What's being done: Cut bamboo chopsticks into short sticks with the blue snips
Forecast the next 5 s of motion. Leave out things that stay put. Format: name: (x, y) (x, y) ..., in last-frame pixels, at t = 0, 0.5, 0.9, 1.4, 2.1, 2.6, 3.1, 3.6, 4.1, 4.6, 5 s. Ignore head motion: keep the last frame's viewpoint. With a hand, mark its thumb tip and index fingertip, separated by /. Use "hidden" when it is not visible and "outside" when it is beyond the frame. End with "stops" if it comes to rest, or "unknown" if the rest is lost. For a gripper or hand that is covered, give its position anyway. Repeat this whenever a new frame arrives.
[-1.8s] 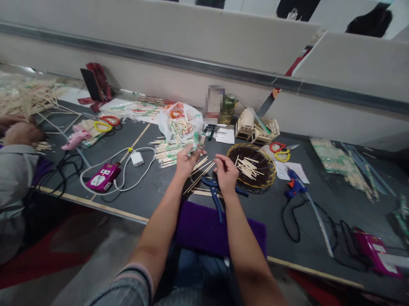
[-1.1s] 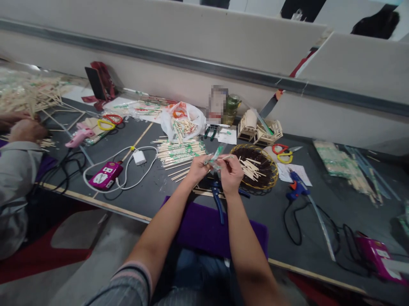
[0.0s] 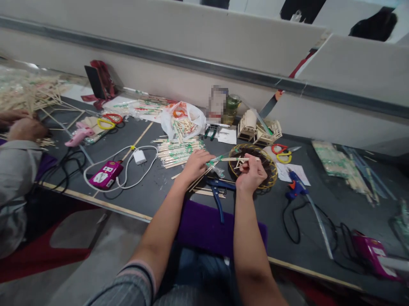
bunch of clear green-printed chopstick wrappers: (212, 162) (180, 149) (185, 160) (185, 159) (185, 153) (183, 148) (195, 158) (188, 157) (181, 151) (193, 157) (204, 162)
pair of bamboo chopsticks: (229, 159) (215, 167) (201, 173) (199, 174) (199, 174) hidden hidden hidden hidden hidden hidden
pair of bamboo chopsticks: hidden hidden hidden hidden hidden (196, 159) (203, 156) (195, 156) (194, 146) (204, 152) (213, 158)
left hand: (204, 164)/(216, 160) (185, 151)/(185, 149) (190, 160)/(189, 161) (188, 159)/(186, 158) (185, 152)/(185, 151) (184, 148)/(186, 146) (197, 161)/(195, 159) (185, 160)/(184, 159) (183, 153)/(184, 150) unknown
right hand: (253, 156)/(246, 155) (233, 155)/(232, 159) (210, 163)/(213, 158) (211, 164)/(210, 157) (212, 163)/(211, 157) (212, 163)/(209, 159) (211, 163)/(207, 161) (211, 163)/(207, 161) (211, 163)/(207, 161) (213, 162)/(211, 157) (219, 158)/(221, 152)

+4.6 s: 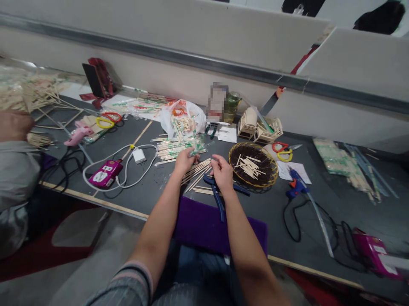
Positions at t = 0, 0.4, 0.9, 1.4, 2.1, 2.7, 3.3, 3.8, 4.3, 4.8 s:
bunch of clear green-printed chopstick wrappers: (193, 156) (204, 161) (188, 154) (197, 158) (199, 156) (203, 158) (183, 157) (188, 149) (181, 143) (201, 156)
pair of bamboo chopsticks: (204, 151) (213, 156) (232, 159) (218, 163) (208, 166) hidden hidden hidden hidden hidden
pair of bamboo chopsticks: hidden hidden hidden (199, 156) (201, 155) (222, 157) (203, 171) (199, 175) hidden hidden
pair of bamboo chopsticks: hidden hidden hidden hidden hidden hidden hidden (189, 148) (183, 141) (207, 154)
right hand: (212, 160)/(210, 156) (218, 157)/(220, 150) (245, 155)/(237, 156) (232, 156)/(227, 157) (211, 156)/(209, 159) (247, 152)/(238, 153) (211, 161)/(213, 159) (212, 161)/(209, 159) (211, 161)/(208, 160) (220, 156)/(218, 152)

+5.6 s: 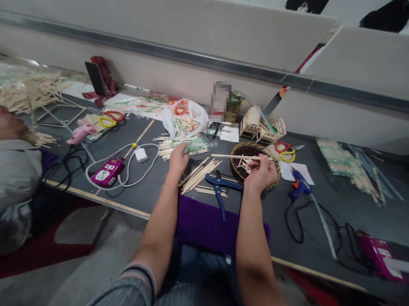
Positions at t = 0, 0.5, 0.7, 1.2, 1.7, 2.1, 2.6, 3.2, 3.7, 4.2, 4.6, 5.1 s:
bunch of clear green-printed chopstick wrappers: (190, 149) (186, 151) (186, 151) (184, 143) (184, 141) (191, 145) (206, 157) (177, 141) (173, 148) (180, 147) (184, 149) (185, 146)
pair of bamboo chopsticks: (235, 156) (205, 171) (201, 174) (199, 176) hidden hidden hidden hidden hidden hidden hidden hidden
pair of bamboo chopsticks: hidden hidden hidden (186, 140) (185, 139) (193, 141) (212, 157) (218, 157) (205, 173) (199, 174) (197, 176) hidden
left hand: (188, 152)/(191, 150) (187, 156)/(187, 154) (186, 156)/(186, 155) (184, 148)/(185, 145) (191, 145)/(192, 145) (194, 150)/(193, 151) (200, 161)/(205, 163) (186, 145)/(186, 145) (178, 138)/(178, 144) (184, 137)/(187, 146) (190, 138)/(192, 147) (187, 150)/(185, 149)
right hand: (262, 154)/(257, 156) (218, 159)/(221, 157) (214, 162)/(216, 158) (215, 162)/(214, 157) (215, 162)/(212, 160) (214, 162)/(211, 161) (233, 154)/(229, 151) (251, 153)/(244, 156) (221, 156)/(220, 163) (212, 159)/(212, 160) (201, 170)/(202, 174) (211, 161)/(210, 166)

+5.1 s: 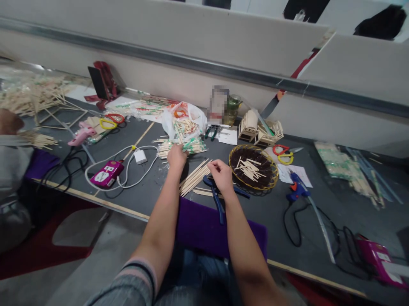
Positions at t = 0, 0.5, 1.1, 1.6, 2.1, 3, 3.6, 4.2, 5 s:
bunch of clear green-printed chopstick wrappers: (184, 148) (184, 145) (178, 140) (189, 149) (202, 160) (167, 145) (186, 163) (183, 149) (180, 149)
pair of bamboo chopsticks: hidden (186, 143) (178, 138) (190, 147) (210, 159) (218, 169) (197, 177) (195, 177) hidden
left hand: (186, 152)/(184, 151) (180, 151)/(183, 148) (188, 142)/(187, 144) (194, 152)/(194, 155) (199, 167)/(203, 168) (179, 144)/(177, 144) (181, 173)/(180, 171) (184, 155)/(182, 153) (178, 154)/(181, 152)
right hand: (209, 163)/(208, 168) (209, 164)/(208, 168) (208, 164)/(208, 168) (207, 165)/(207, 170) (222, 157)/(220, 152) (236, 156)/(236, 158) (211, 164)/(212, 158) (213, 163)/(212, 158) (211, 164)/(207, 162)

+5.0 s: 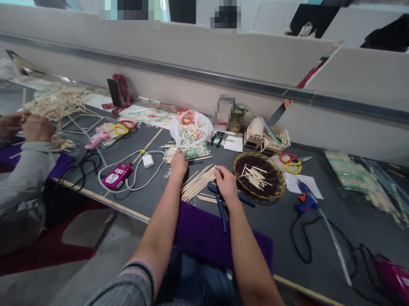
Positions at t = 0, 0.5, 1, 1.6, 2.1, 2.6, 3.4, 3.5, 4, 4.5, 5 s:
bunch of clear green-printed chopstick wrappers: (187, 154) (186, 144) (192, 154) (207, 170) (206, 170) (177, 154) (182, 153) (183, 153) (186, 158) (187, 161) (187, 156)
pair of bamboo chopsticks: hidden (186, 142) (193, 152) (213, 169) (223, 171) (226, 171) (201, 182) (200, 183) hidden hidden hidden
left hand: (184, 159)/(188, 157) (192, 149)/(192, 149) (197, 159)/(195, 162) (207, 178)/(205, 179) (203, 181)/(202, 181) (187, 151)/(184, 153) (192, 151)/(192, 153) (194, 152)/(194, 155) (198, 153)/(197, 156) (195, 151)/(194, 156) (190, 162)/(189, 159)
right hand: (216, 170)/(213, 168) (215, 171)/(211, 169) (215, 170)/(211, 168) (234, 163)/(229, 168) (242, 161)/(234, 164) (252, 161)/(245, 167) (214, 167)/(215, 170) (213, 168)/(218, 164) (206, 174)/(203, 169) (202, 179)/(196, 177) (208, 174)/(204, 174)

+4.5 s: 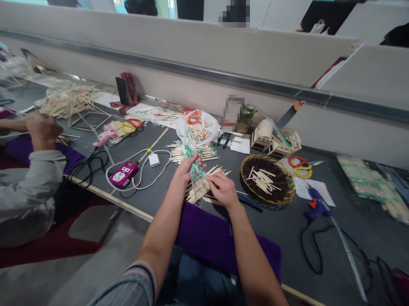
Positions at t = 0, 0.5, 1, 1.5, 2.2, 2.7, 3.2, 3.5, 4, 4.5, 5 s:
bunch of clear green-printed chopstick wrappers: (193, 162) (193, 156) (191, 155) (190, 141) (200, 157) (204, 162) (197, 156) (184, 154) (191, 154) (187, 152) (192, 156)
pair of bamboo chopsticks: hidden hidden hidden (191, 139) (205, 153) (215, 163) (253, 165) (219, 177) (203, 183) (200, 187) hidden
left hand: (201, 152)/(201, 156) (195, 162)/(194, 159) (189, 160)/(192, 156) (200, 147)/(200, 150) (206, 164)/(205, 165) (204, 171)/(206, 171) (199, 162)/(198, 162) (194, 150)/(193, 152) (200, 152)/(199, 153) (197, 149)/(194, 155) (194, 161)/(195, 159)
right hand: (209, 180)/(202, 178) (215, 175)/(210, 175) (200, 184)/(196, 177) (193, 186)/(194, 186) (218, 166)/(214, 167) (232, 159)/(230, 154) (281, 165)/(275, 163) (239, 160)/(239, 163) (213, 167)/(215, 170) (205, 178)/(205, 184) (218, 167)/(216, 172)

